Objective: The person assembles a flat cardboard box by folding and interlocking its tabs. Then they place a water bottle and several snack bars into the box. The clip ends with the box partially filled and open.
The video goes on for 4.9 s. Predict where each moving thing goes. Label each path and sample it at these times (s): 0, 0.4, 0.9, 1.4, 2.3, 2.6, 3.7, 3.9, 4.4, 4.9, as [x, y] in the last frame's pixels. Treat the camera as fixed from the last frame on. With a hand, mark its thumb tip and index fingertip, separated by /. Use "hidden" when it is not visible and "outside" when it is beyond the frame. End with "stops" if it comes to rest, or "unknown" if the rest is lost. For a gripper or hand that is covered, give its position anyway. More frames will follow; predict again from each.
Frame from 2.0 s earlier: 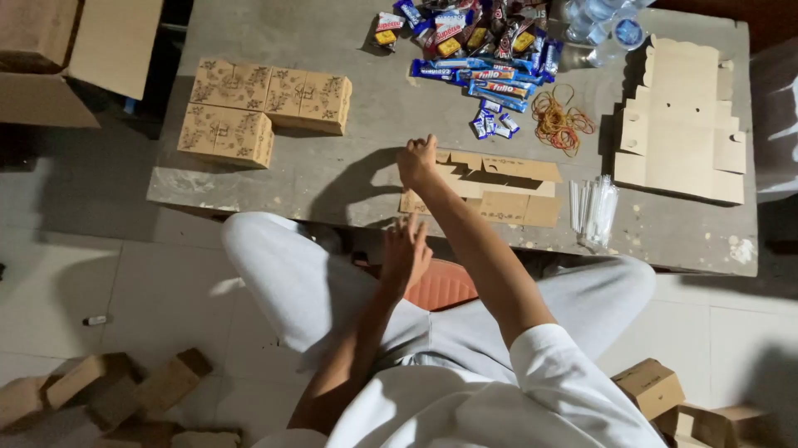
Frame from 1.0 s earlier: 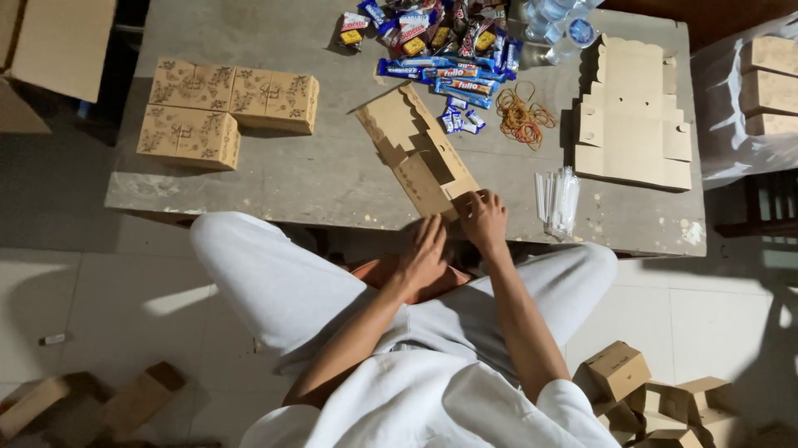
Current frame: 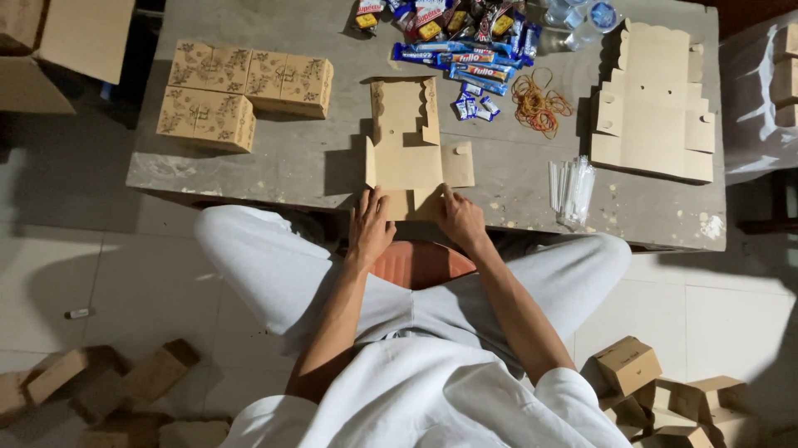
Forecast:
left hand: [391, 223]/[386, 201] [391, 215]/[386, 197] [382, 201]/[381, 194] [380, 195]/[381, 193] [389, 204]/[392, 197] [387, 197]/[383, 193] [427, 221]/[425, 215] [428, 223]/[426, 215] [407, 219]/[406, 204] [389, 215]/[382, 203]
right hand: [436, 213]/[444, 186] [436, 204]/[434, 186] [438, 208]/[435, 191] [439, 202]/[442, 199] [440, 206]/[443, 199] [436, 197]/[437, 192] stops

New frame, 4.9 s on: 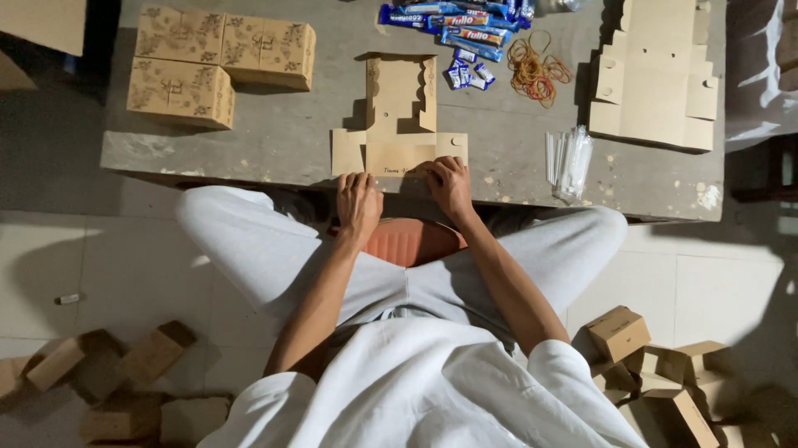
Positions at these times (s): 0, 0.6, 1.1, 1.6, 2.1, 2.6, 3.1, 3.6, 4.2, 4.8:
left hand: [379, 192]/[371, 180] [372, 195]/[372, 179] [378, 196]/[372, 178] [377, 197]/[372, 178] [423, 173]/[414, 147] [422, 162]/[430, 144] [436, 174]/[431, 147] [446, 168]/[434, 170] [437, 166]/[427, 165] [431, 157]/[428, 153]
right hand: [424, 171]/[422, 167] [383, 197]/[386, 187] [405, 191]/[407, 182] [438, 187]/[438, 180] [475, 163]/[479, 157] [460, 165]/[466, 159] [457, 169]/[457, 171] [455, 166]/[455, 164] [449, 166]/[449, 162] [446, 166]/[448, 160]

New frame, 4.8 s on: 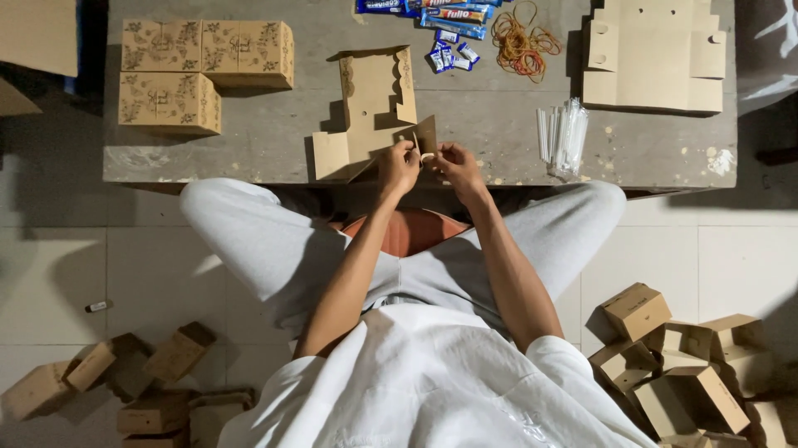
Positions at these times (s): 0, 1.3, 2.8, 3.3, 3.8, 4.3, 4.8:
left hand: [416, 148]/[414, 144] [416, 148]/[413, 148] [418, 148]/[415, 149] [417, 159]/[416, 151] [414, 157]/[413, 148] [415, 160]/[416, 147] [376, 148]/[378, 136]

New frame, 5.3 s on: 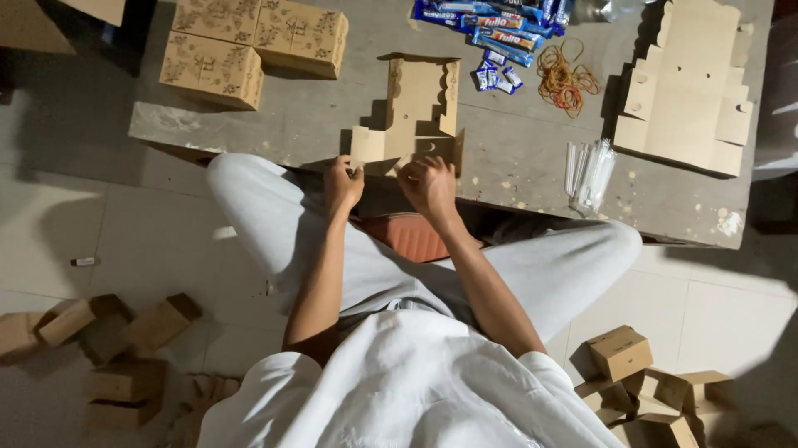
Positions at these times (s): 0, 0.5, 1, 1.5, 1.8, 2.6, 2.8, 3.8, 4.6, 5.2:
left hand: [359, 168]/[350, 159] [370, 161]/[362, 162] [376, 168]/[375, 172] [376, 166]/[378, 174] [379, 168]/[380, 175] [376, 163]/[378, 168] [371, 164]/[372, 170] [376, 164]/[380, 172] [383, 164]/[371, 151] [386, 170]/[378, 149]
right hand: [399, 173]/[405, 178] [387, 168]/[388, 171] [383, 165]/[386, 165] [378, 163]/[383, 164] [378, 170]/[384, 165] [387, 168]/[385, 162] [387, 167]/[385, 161] [384, 169]/[387, 162] [391, 165]/[393, 163] [397, 165]/[400, 165]

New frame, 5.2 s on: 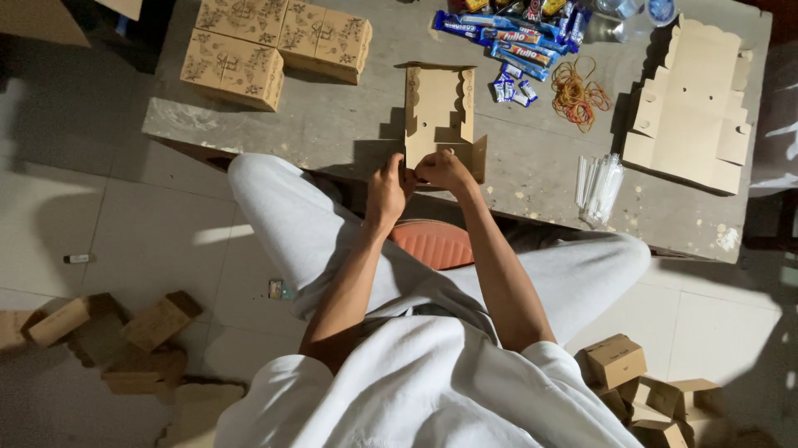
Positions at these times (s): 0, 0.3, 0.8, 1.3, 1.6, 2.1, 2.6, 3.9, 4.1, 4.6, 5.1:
left hand: [409, 177]/[403, 157] [407, 180]/[403, 159] [405, 180]/[402, 160] [403, 177]/[401, 161] [400, 181]/[400, 162] [402, 177]/[401, 167] [409, 171]/[398, 161] [416, 144]/[425, 133] [414, 140]/[419, 133] [413, 128]/[409, 118] [416, 141]/[411, 125]
right hand: [416, 172]/[418, 173] [414, 174]/[410, 172] [412, 170]/[410, 173] [405, 167]/[407, 174] [408, 171]/[403, 173] [410, 172]/[405, 174] [419, 152]/[424, 146] [461, 161]/[467, 132] [469, 159]/[474, 139] [482, 149]/[489, 126] [473, 146]/[482, 135]

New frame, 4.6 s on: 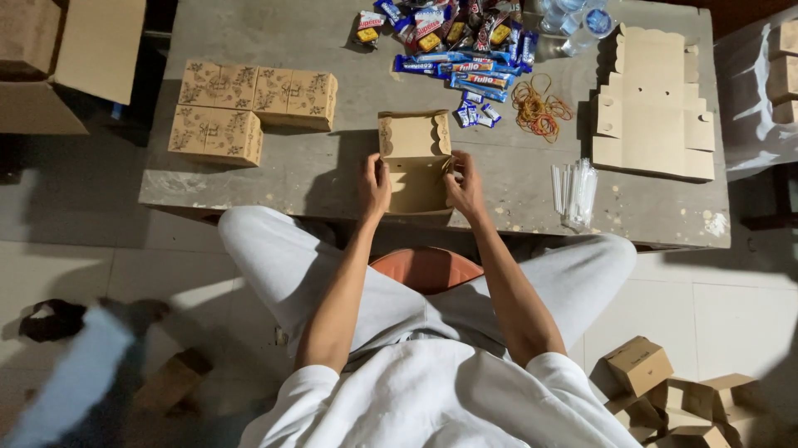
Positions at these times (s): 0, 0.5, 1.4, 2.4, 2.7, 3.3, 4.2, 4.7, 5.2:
left hand: [382, 163]/[378, 155] [387, 175]/[381, 161] [386, 176]/[380, 162] [393, 188]/[376, 155] [378, 181]/[378, 179] [379, 174]/[379, 181] stops
right hand: [448, 174]/[452, 152] [442, 171]/[449, 161] [441, 179]/[449, 162] [386, 173]/[384, 176] [385, 171]/[385, 175] [385, 171]/[384, 175] [379, 174]/[382, 175] [387, 171]/[384, 176] [388, 169]/[386, 175]

